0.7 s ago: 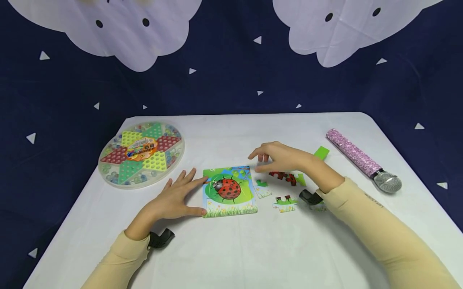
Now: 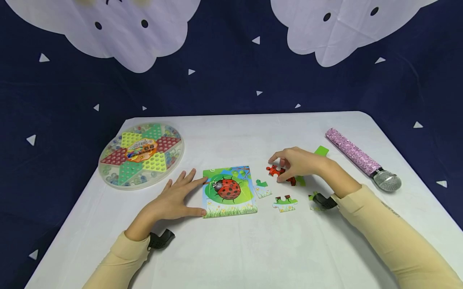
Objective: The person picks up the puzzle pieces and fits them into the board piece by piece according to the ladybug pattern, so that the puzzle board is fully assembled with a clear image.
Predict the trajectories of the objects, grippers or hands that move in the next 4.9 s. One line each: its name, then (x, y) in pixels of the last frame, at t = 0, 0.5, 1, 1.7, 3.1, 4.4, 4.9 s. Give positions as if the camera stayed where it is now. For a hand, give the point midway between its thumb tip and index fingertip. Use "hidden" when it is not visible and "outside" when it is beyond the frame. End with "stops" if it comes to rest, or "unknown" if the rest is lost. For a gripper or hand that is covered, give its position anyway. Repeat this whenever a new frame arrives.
red ladybug body puzzle piece: (276, 171) (276, 171) (276, 170) (274, 170) (233, 184) stops
right hand: (274, 173) (275, 173) (275, 173) (275, 174) (238, 183) (233, 188) (234, 186)

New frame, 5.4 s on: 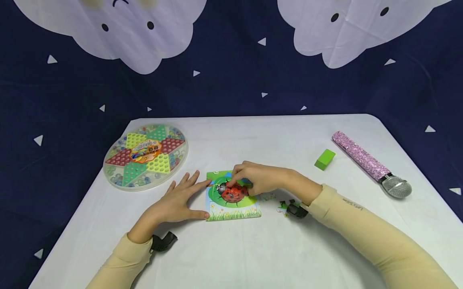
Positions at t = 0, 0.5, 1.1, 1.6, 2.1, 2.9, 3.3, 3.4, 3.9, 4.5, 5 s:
right hand: (238, 190) (241, 190) (244, 195) (239, 192) (231, 195) (232, 195) (231, 195) (231, 195) (231, 196) (240, 185) (267, 175)

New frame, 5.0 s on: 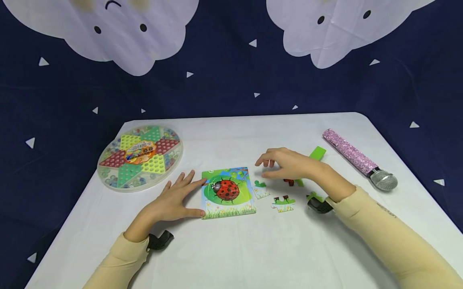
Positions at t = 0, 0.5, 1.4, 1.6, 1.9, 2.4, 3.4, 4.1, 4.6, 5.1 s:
red and green edge puzzle piece: (294, 182) (294, 182) (294, 179) (294, 179) (294, 180) (290, 177) (250, 178) (241, 186) stops
right hand: (261, 172) (284, 175) (295, 182) (295, 183) (296, 183) (293, 180) (253, 181) (243, 186) (241, 188) (240, 190)

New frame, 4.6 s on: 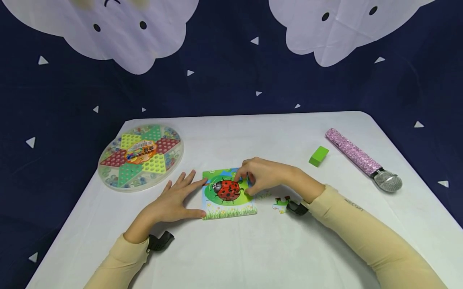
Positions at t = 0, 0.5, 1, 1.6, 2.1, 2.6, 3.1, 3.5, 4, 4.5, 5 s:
right hand: (242, 188) (242, 191) (243, 191) (243, 192) (242, 192) (248, 180) (261, 187) (263, 190) stops

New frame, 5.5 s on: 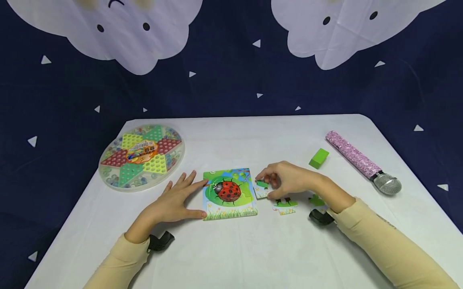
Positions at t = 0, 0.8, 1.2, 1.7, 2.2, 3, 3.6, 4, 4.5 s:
pale blue and green corner puzzle piece: (261, 189) (249, 189) (238, 195) (227, 203) (215, 206) stops
right hand: (264, 190) (251, 191) (241, 196) (231, 204) (220, 207) stops

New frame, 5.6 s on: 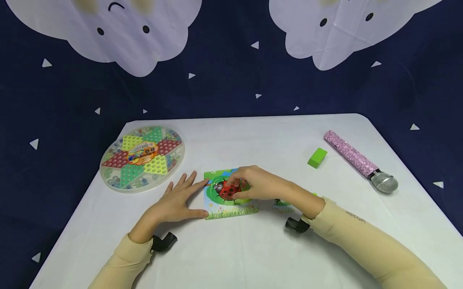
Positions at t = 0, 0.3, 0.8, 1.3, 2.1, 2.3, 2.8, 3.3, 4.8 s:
puzzle piece with ladybug legs and grass: (282, 204) (282, 204) (282, 204) (282, 204) (284, 201) (283, 202) (276, 195) (258, 193) (232, 206)
right hand: (232, 194) (248, 192) (270, 197) (284, 205) (284, 206) (283, 206) (276, 200) (259, 197) (234, 206)

